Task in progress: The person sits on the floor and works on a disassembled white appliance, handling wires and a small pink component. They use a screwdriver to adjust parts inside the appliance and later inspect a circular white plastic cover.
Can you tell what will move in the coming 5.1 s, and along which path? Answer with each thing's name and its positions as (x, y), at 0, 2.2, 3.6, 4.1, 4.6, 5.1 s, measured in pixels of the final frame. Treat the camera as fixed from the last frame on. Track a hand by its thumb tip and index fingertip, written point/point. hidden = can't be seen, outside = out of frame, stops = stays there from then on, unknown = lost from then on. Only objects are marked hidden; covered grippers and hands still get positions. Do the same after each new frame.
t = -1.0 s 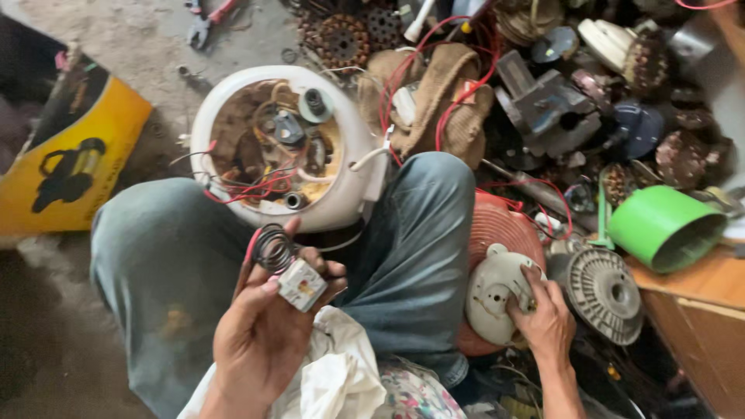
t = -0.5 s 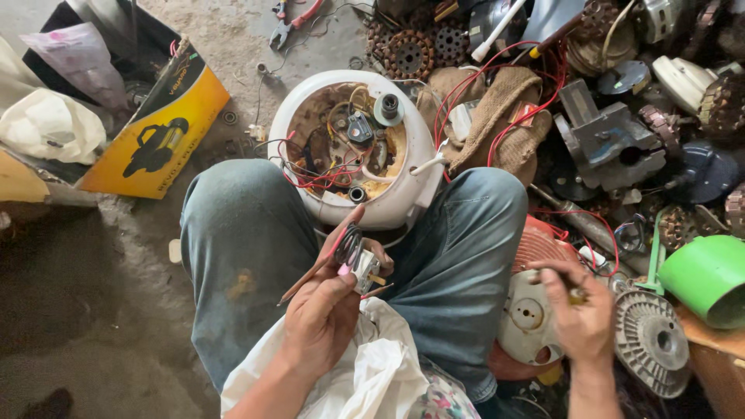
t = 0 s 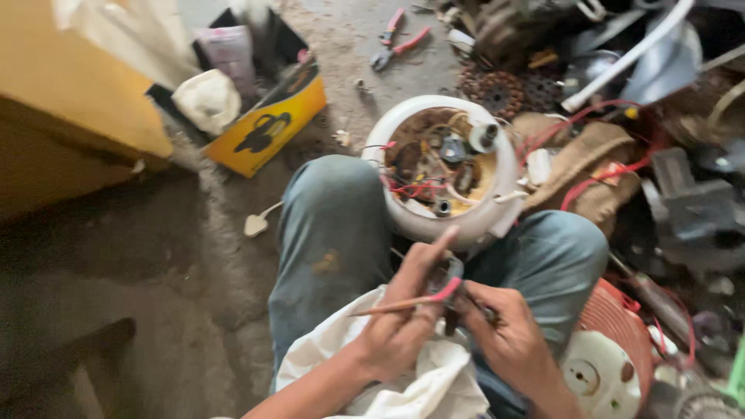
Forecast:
pink and white thermostat with wire probe: (447, 291) hidden (432, 268) (436, 264) (435, 262) (457, 278)
yellow-handled screwdriver: (484, 312) hidden (489, 300) (473, 315) (464, 314) (546, 282)
left hand: (435, 314)/(447, 234) (528, 350)/(505, 265) (425, 281)/(418, 209) (419, 281)/(414, 215) (419, 265)/(423, 204) (449, 285)/(452, 225)
right hand: (465, 309)/(460, 302) (504, 279)/(501, 271) (454, 283)/(461, 291) (457, 285)/(466, 264) (464, 284)/(462, 264) (488, 262)/(493, 236)

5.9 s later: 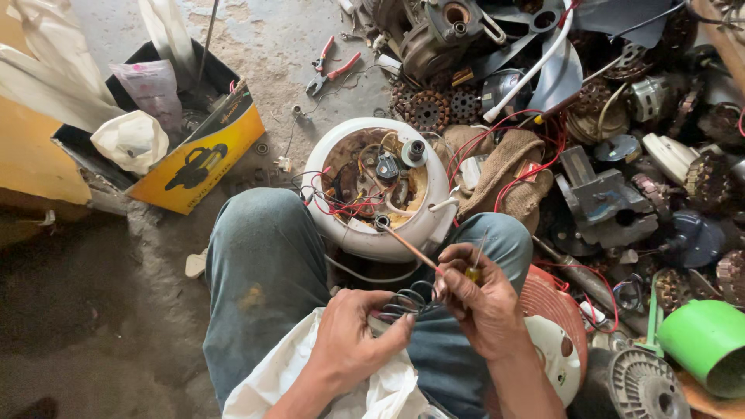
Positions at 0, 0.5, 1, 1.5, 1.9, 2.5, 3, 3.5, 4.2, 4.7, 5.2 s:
pink and white thermostat with wire probe: (382, 324) (376, 322) (366, 323) (360, 297) (349, 303) (342, 307) (336, 299) (314, 290) (172, 292) (172, 306) (198, 301)
yellow-handled screwdriver: (474, 272) (486, 246) (461, 268) (512, 210) (555, 194) (416, 181) hidden hidden hidden (408, 182) (408, 188)
left hand: (407, 326)/(397, 309) (390, 329)/(403, 307) (372, 336)/(401, 329) (366, 308)/(398, 297) (352, 306)/(370, 305) (337, 317)/(377, 321) (329, 312)/(378, 312) (301, 311)/(329, 311) (153, 309)/(209, 305) (148, 295)/(195, 294) (181, 282)/(221, 284)
right hand: (451, 275)/(443, 257) (494, 227)/(487, 197) (473, 243)/(439, 234) (540, 183)/(529, 152) (530, 174)/(520, 165) (391, 189)/(381, 162) (349, 137)/(358, 130) (422, 123)/(411, 107) (410, 164)/(400, 151) (399, 178)/(391, 165) (392, 185)/(381, 171)

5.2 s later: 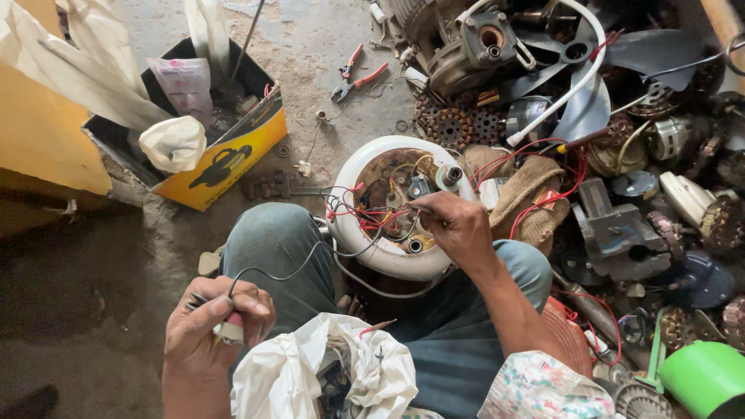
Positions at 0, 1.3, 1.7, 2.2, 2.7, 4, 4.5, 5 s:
pink and white thermostat with wire probe: (229, 327) (270, 309) (281, 304) (293, 302) (308, 307) (330, 300) (282, 292) (284, 293)
yellow-handled screwdriver: (440, 221) (423, 223) (423, 214) (431, 217) (424, 216) (415, 209) (422, 211) (416, 211)
left hand: (217, 309)/(255, 312) (275, 278)/(309, 284) (289, 272)/(324, 267) (302, 271)/(335, 261) (324, 271)/(348, 272) (348, 269)/(372, 275) (309, 283)/(326, 247) (305, 286)/(326, 225)
right hand: (423, 216)/(415, 202) (414, 227)/(413, 213) (411, 220)/(414, 208) (418, 219)/(420, 207) (409, 222)/(416, 213) (405, 219)/(404, 197) (410, 218)/(418, 209) (410, 215)/(416, 209)

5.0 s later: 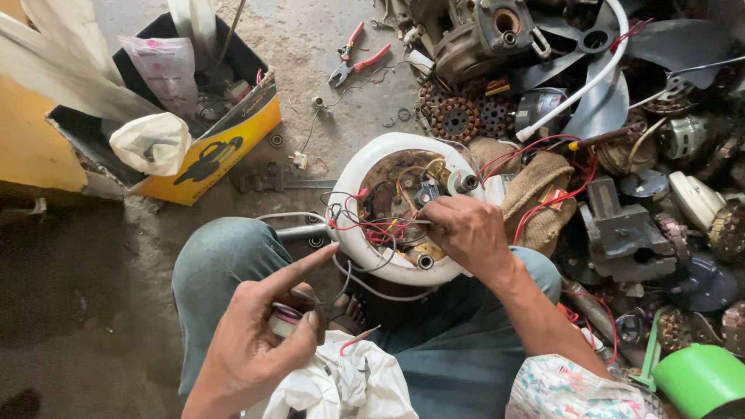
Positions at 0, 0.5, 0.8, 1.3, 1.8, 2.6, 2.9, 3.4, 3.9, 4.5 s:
pink and white thermostat with wire probe: (285, 320) (279, 344) (291, 341) (303, 330) (313, 331) (281, 328) (281, 335) (295, 327) (297, 334) outside
yellow-handled screwdriver: (428, 222) (426, 241) (426, 242) (427, 225) (425, 226) (405, 229) (414, 221) (406, 224) (410, 224) outside
left hand: (311, 320)/(333, 247) (292, 353)/(332, 271) (313, 346)/(342, 267) (324, 336)/(352, 262) (331, 344)/(354, 272) (306, 336)/(325, 246) (304, 344)/(327, 253) (309, 340)/(323, 246) (315, 346)/(327, 248) (243, 415)/(260, 296)
right hand: (422, 226)/(429, 220) (430, 241)/(425, 234) (427, 234)/(428, 226) (426, 230)/(433, 222) (426, 234)/(429, 215) (417, 221)/(415, 220) (418, 220)/(421, 218) (409, 229)/(416, 221) (407, 232)/(416, 222) (705, 331)/outside

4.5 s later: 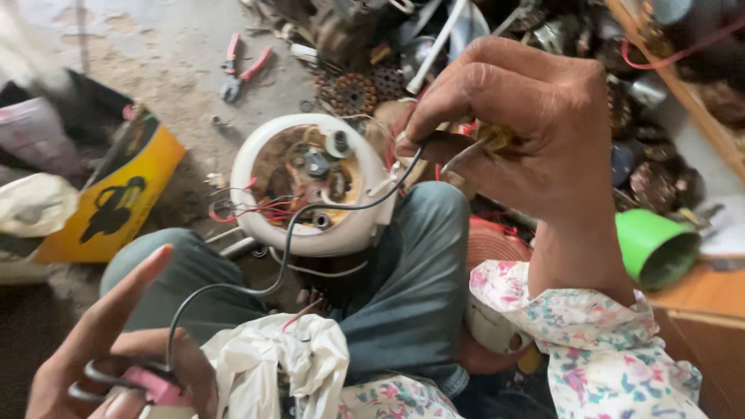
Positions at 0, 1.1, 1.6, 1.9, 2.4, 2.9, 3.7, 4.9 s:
pink and white thermostat with wire probe: (158, 393) hidden hidden hidden (254, 342) (194, 386) outside (80, 405)
yellow-handled screwdriver: (491, 139) hidden (677, 343) (600, 345) (554, 326) (355, 333) hidden (321, 363)
round white plastic cover: (498, 326) (512, 314) (636, 298) (562, 310) (508, 310) (472, 317) stops
white plastic bag of parts: (279, 367) (279, 367) (279, 367) (279, 367) (279, 367) (281, 410) outside outside
right hand: (409, 145)/(425, 124) (523, 348)/(523, 297) (633, 342)/(651, 306) (565, 346)/(586, 312) (522, 319)/(537, 289) (339, 370)/(313, 310) outside (295, 406)/(265, 376)

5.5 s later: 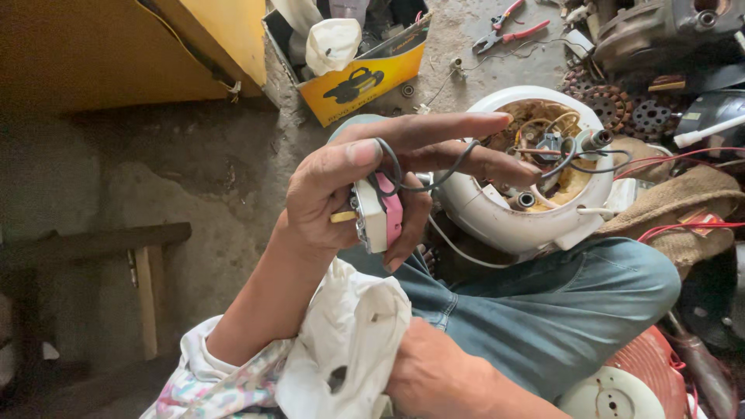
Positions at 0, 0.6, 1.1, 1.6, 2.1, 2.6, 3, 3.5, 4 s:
pink and white thermostat with wire probe: (378, 212) (347, 161) (339, 147) outside outside outside (189, 5) outside (205, 40)
yellow-handled screwdriver: hidden hidden hidden hidden hidden hidden outside outside (564, 61)
white plastic bag of parts: (343, 343) (339, 298) (344, 264) (386, 280) (645, 237) outside outside outside outside
left hand: (368, 144)/(483, 129) (323, 78)/(445, 55) (306, 66)/(429, 38) outside outside outside (155, 4)/outside (171, 22)/outside (205, 56)/outside
right hand: (367, 375)/(339, 355) (373, 333)/(362, 289) (357, 304)/(341, 272) (414, 308)/(414, 305) (679, 274)/(658, 278) outside outside outside (553, 7)/outside

